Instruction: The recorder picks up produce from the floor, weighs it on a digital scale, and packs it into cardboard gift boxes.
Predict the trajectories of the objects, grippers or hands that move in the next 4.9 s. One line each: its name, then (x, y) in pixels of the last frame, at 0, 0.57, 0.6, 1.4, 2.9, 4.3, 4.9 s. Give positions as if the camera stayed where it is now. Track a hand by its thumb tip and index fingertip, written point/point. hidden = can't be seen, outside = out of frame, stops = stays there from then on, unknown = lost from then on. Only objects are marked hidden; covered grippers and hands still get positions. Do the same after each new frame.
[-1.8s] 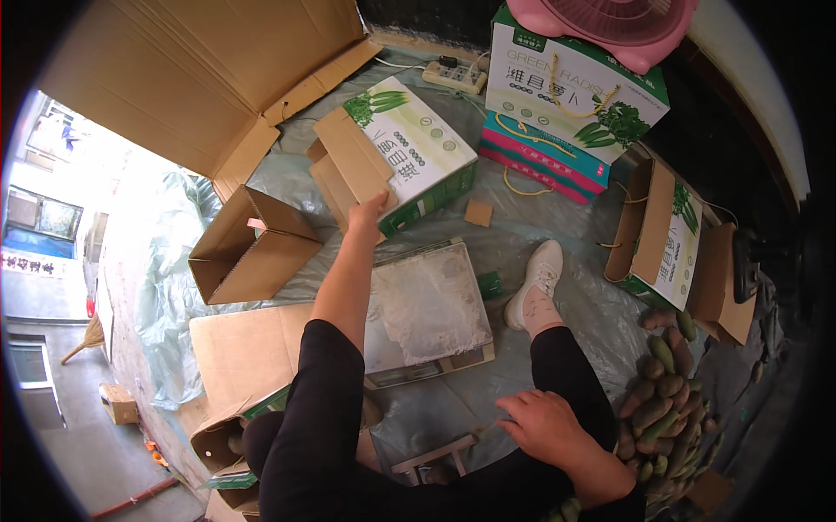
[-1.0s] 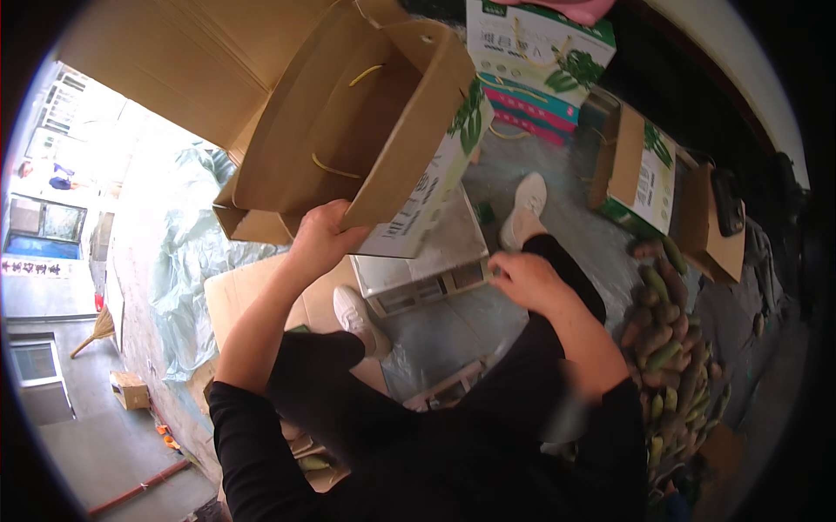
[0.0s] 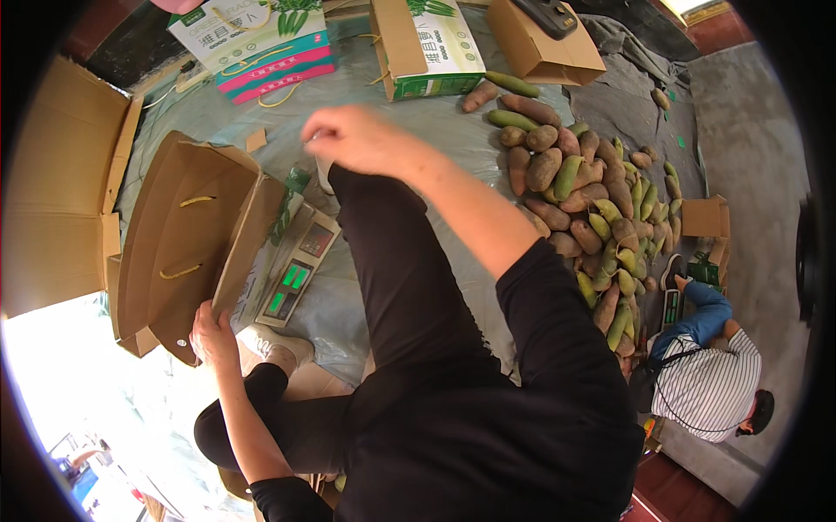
plump brown radish: (543, 168) (543, 168) (538, 163) (520, 172) hidden (274, 208) (274, 208)
oblong reddish-brown radish: (519, 170) (519, 170) (519, 170) (519, 170) (519, 170) (474, 171) (412, 123)
right hand: (320, 148)/(318, 139) (540, 177)/(548, 182) (536, 176)/(544, 182) (529, 168)/(531, 179) (257, 230)/(252, 223) (468, 186)/(484, 176) (422, 146)/(424, 123)

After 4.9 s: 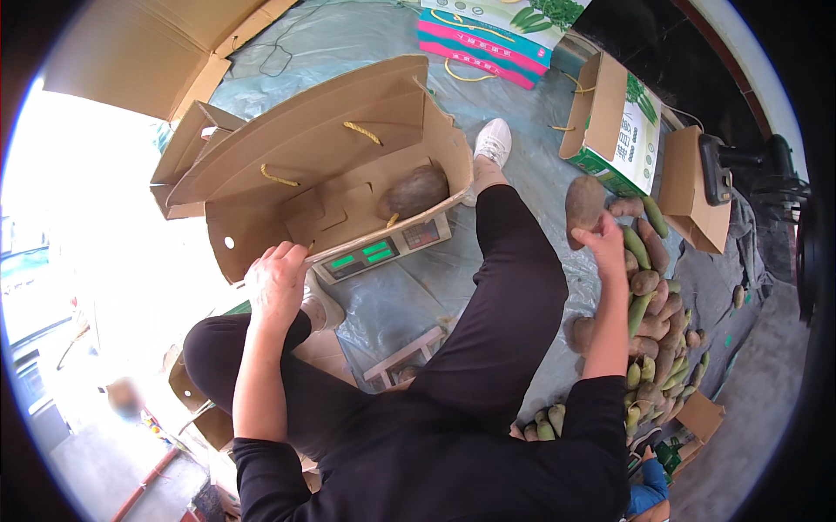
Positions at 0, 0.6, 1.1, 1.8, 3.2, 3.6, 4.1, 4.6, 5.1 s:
green and white gift box with raised lid: (327, 170) (326, 151) (333, 164) (332, 169) (323, 174) (284, 184) (331, 160) (329, 139) (326, 177)
oblong reddish-brown radish: (584, 209) (296, 206) hidden hidden (339, 231) stops
large round brown radish: (580, 334) (580, 334) (580, 334) (580, 334) (600, 247) (327, 174) (297, 210) (312, 203) (327, 197)
left hand: (305, 264)/(303, 259) (306, 266)/(307, 256) (302, 263)/(299, 254) (290, 257)/(292, 248) (306, 267)/(307, 261) (310, 266)/(305, 260) (304, 263)/(303, 257) (293, 260)/(290, 251) (287, 260)/(285, 252)
right hand: (576, 233)/(586, 211) (342, 225)/(335, 201) (295, 236)/(292, 220) (607, 297)/(613, 286) (591, 269)/(628, 229) (346, 228)/(332, 137) (306, 220)/(296, 196) (319, 246)/(300, 207) (615, 260)/(622, 257)

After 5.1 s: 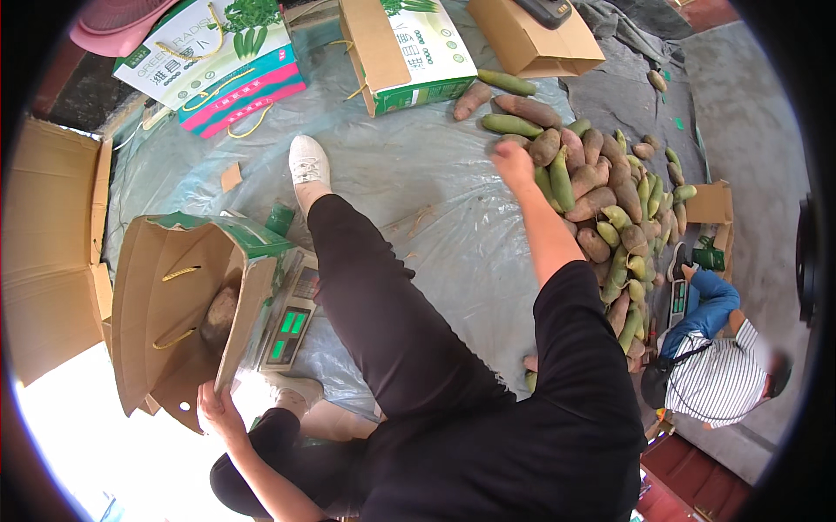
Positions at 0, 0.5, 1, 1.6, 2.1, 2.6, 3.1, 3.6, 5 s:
green and white gift box with raised lid: (199, 313) (201, 316) (201, 323) (183, 310) (176, 317) (181, 305) (191, 307) (193, 308) (173, 351)
tapered brown radish: (545, 146) (544, 150) (545, 152) (492, 172) (202, 299) (233, 251) (226, 281) stops
stout pinkish-brown radish: hidden hidden hidden hidden hidden hidden (463, 337) hidden (151, 351)
right hand: (492, 157)/(497, 149) (541, 150)/(566, 155) (536, 149)/(553, 155) (505, 172)/(504, 170) (233, 313)/(189, 249) (221, 305)/(204, 295) (251, 214)/(234, 185) (464, 269)/(474, 238) (156, 352)/(119, 329)

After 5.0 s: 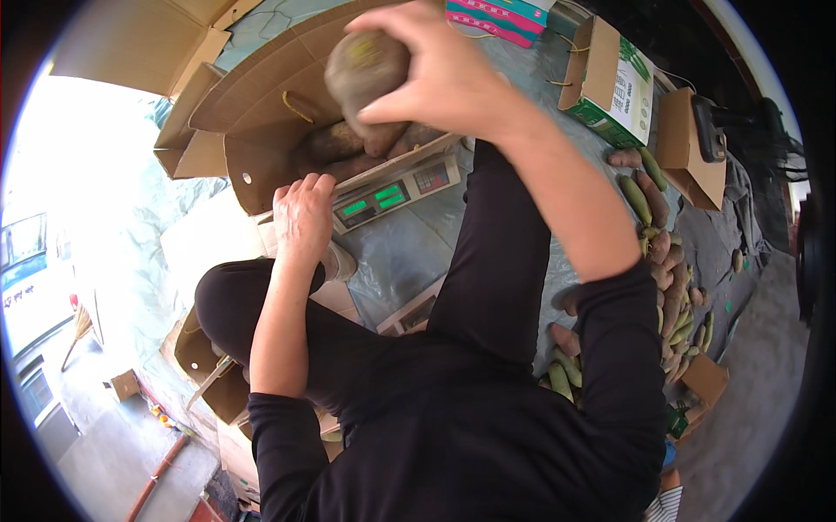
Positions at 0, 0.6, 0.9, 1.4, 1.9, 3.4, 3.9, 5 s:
green and white gift box with raised lid: (307, 117) (364, 86) (365, 107) (367, 103) (354, 108) (350, 128) (352, 134) (345, 115)
stout pinkish-brown radish: (366, 76) (329, 143) (320, 161) stops
left hand: (334, 195)/(332, 186) (327, 193)/(329, 172) (325, 192)/(325, 178) (325, 189)/(324, 176) (331, 194)/(328, 184) (334, 189)/(336, 177) (334, 189)/(331, 165) (270, 195)/(264, 165)
right hand: (388, 79)/(375, 26) (300, 155)/(287, 123) (528, 94)/(527, 90) (512, 275)/(521, 255) (525, 282)/(526, 267) (536, 106)/(541, 84) (530, 243)/(527, 241) (548, 162)/(546, 153)

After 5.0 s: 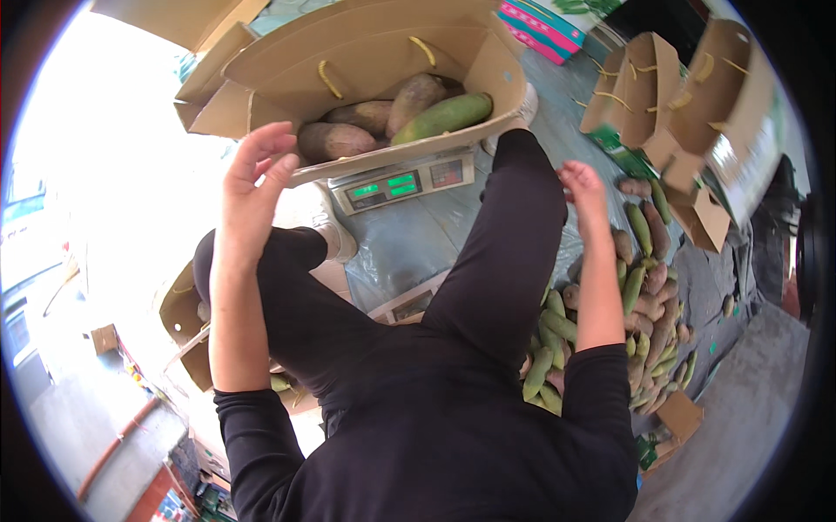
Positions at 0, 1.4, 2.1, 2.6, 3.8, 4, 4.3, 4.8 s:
green and white gift box with raised lid: (379, 91) (233, 131) (196, 237) (201, 225) (183, 217) stops
green and white gift box: hidden hidden hidden (669, 221) (669, 221) (669, 221) (669, 221) (648, 241)
left hand: (290, 159)/(288, 127) (169, 199)/(175, 195) (160, 300)/(145, 298) (177, 279)/(169, 281) (266, 186)/(267, 151) (269, 180)/(269, 147) (266, 178)/(266, 146) (262, 192)/(260, 161)
right hand: (563, 174)/(562, 165) (331, 84)/(332, 73) (219, 215)/(217, 208) (341, 143)/(338, 138) (599, 52)/(620, 49) (603, 72)/(610, 65) (565, 206)/(574, 203) (572, 230)/(585, 238)

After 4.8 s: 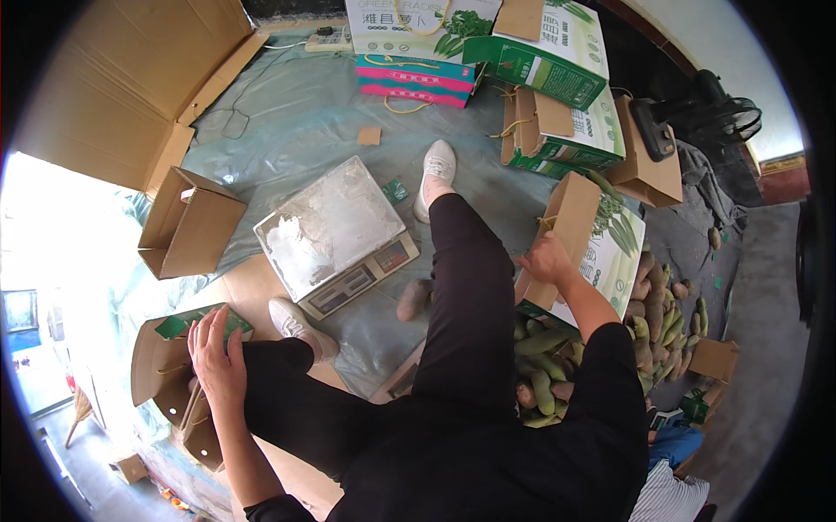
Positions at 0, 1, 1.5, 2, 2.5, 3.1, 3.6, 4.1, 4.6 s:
green and white gift box: (584, 251) (412, 154) (295, 254) (323, 252) (330, 239) (328, 229) (325, 224) (321, 236) (324, 234)
green radish: hidden hidden hidden hidden (503, 307) (503, 307) (504, 293) (439, 150) (341, 218)
left hand: (233, 333)/(223, 309) (218, 352)/(200, 326) (268, 312)/(246, 267) (285, 305)/(276, 290) (272, 301)/(268, 278) stops
right hand: (521, 262)/(537, 263) outside/(492, 63) (250, 268)/(278, 265) (336, 219)/(359, 216) (478, 256)/(485, 261) (489, 306)/(499, 285) (500, 300)/(509, 283) (402, 168)/(419, 123) (335, 196)/(336, 190)

